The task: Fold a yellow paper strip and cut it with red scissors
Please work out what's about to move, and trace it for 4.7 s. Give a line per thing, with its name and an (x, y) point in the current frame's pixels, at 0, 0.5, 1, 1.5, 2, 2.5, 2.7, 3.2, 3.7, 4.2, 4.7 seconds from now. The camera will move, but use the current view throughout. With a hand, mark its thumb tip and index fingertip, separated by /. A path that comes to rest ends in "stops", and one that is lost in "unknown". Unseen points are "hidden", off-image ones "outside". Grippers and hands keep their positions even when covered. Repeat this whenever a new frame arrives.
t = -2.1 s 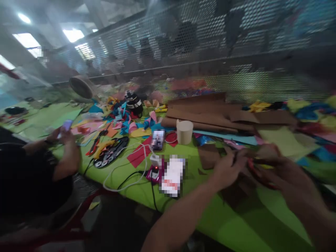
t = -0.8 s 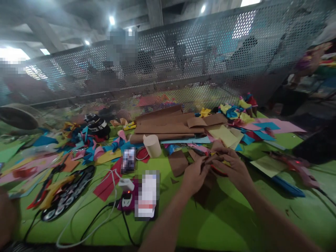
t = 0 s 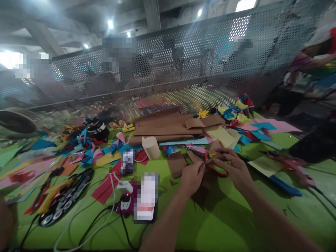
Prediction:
left hand: (204, 165)/(207, 169) (203, 167)/(205, 168) (205, 166)/(208, 171) (206, 168)/(211, 172) (207, 169)/(210, 171) (209, 170)/(207, 172) (206, 169)/(208, 164) (206, 168)/(205, 161) (207, 169)/(206, 163) (207, 170)/(208, 163) (206, 170)/(205, 164)
right hand: (213, 158)/(211, 160) (211, 160)/(210, 162) (212, 160)/(210, 162) (212, 162)/(212, 163) (212, 160)/(211, 162) (209, 162)/(208, 165) (213, 159)/(206, 160) (218, 157)/(216, 161) (217, 157)/(218, 163) stops

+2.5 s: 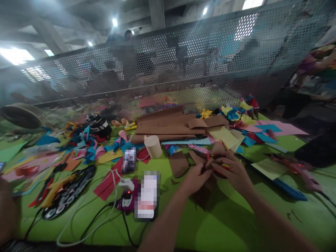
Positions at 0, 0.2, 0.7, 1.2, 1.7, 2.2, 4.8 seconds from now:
small brown paper cone: (208, 163) (207, 162) (206, 161) (205, 162) (205, 163) (207, 161) (199, 156)
left hand: (211, 171)/(209, 172) (208, 169)/(210, 165) (208, 168)/(207, 162) (209, 170)/(208, 163) (209, 170)/(210, 163) (208, 170)/(207, 165) (204, 163)/(203, 159)
right hand: (212, 162)/(210, 166) (216, 160)/(209, 160) (221, 158)/(218, 162) (220, 158)/(221, 164) (217, 159)/(219, 164) (222, 160)/(221, 166) (288, 229)/(279, 220)

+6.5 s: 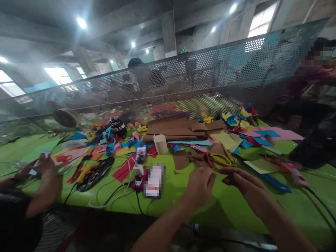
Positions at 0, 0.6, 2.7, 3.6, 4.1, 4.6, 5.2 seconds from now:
yellow paper strip: (225, 140) (225, 140) (225, 140) (225, 140) (226, 139) (224, 151) (222, 179)
left hand: (213, 176)/(214, 182) (216, 194)/(214, 196) (176, 159)/(175, 150) (200, 163)/(198, 154) (199, 162)/(198, 154) (199, 161)/(201, 148) (208, 186)/(219, 176)
right hand: (233, 173)/(224, 171) (230, 194)/(221, 195) (257, 221)/(251, 221) (242, 152)/(238, 152) (227, 138)/(228, 136) unknown

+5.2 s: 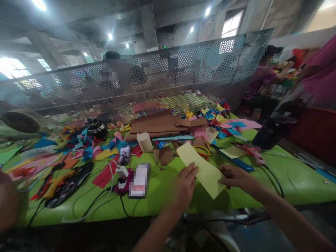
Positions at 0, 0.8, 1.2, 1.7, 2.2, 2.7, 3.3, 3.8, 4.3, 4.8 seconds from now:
yellow paper strip: (202, 170) (190, 181) (191, 181) (188, 175) (188, 175) (188, 175) (188, 175) (188, 175) (190, 181) (190, 179)
left hand: (191, 178)/(200, 168) (189, 196)/(192, 185) (191, 201)/(195, 189) (229, 205)/(226, 186) outside (239, 206)/(236, 204) (222, 189)/(224, 191) (225, 213)/(221, 217) (206, 215)/(201, 192) (194, 198)/(197, 199)
right hand: (217, 181)/(216, 176) (234, 213)/(231, 214) (231, 200)/(226, 194) (244, 185)/(233, 182) (255, 182)/(242, 178) (258, 186)/(241, 181) (243, 196)/(230, 184) (242, 197)/(235, 190) (218, 208)/(205, 195) (216, 195)/(212, 193)

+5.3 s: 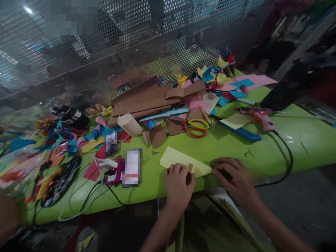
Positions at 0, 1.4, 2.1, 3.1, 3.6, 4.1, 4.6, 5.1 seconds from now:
left hand: (188, 175)/(190, 176) (186, 175)/(188, 176) (187, 173)/(189, 172) (188, 176)/(197, 169) (201, 187)/(203, 173) (204, 189)/(202, 173) (201, 190)/(200, 177) (189, 194)/(189, 177)
right hand: (214, 169)/(214, 172) (212, 167)/(215, 172) (212, 166)/(215, 171) (216, 168)/(215, 171) (219, 172)/(205, 169) (220, 172)/(206, 169) (210, 189)/(198, 178) (216, 186)/(207, 175)

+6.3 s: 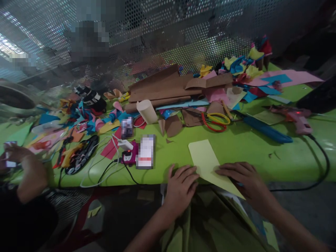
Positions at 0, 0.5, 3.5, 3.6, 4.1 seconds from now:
yellow paper strip: (209, 166) (205, 158) (198, 101) (199, 101) (201, 100)
red and yellow handled scissors: (214, 121) (214, 121) (222, 130) hidden hidden
left hand: (195, 182)/(200, 178) (196, 179)/(199, 175) (193, 112)/(190, 110) (195, 112)/(192, 109) (195, 114)/(192, 110)
right hand: (229, 177)/(215, 173) (223, 172)/(216, 172) (215, 131)/(206, 129) unknown

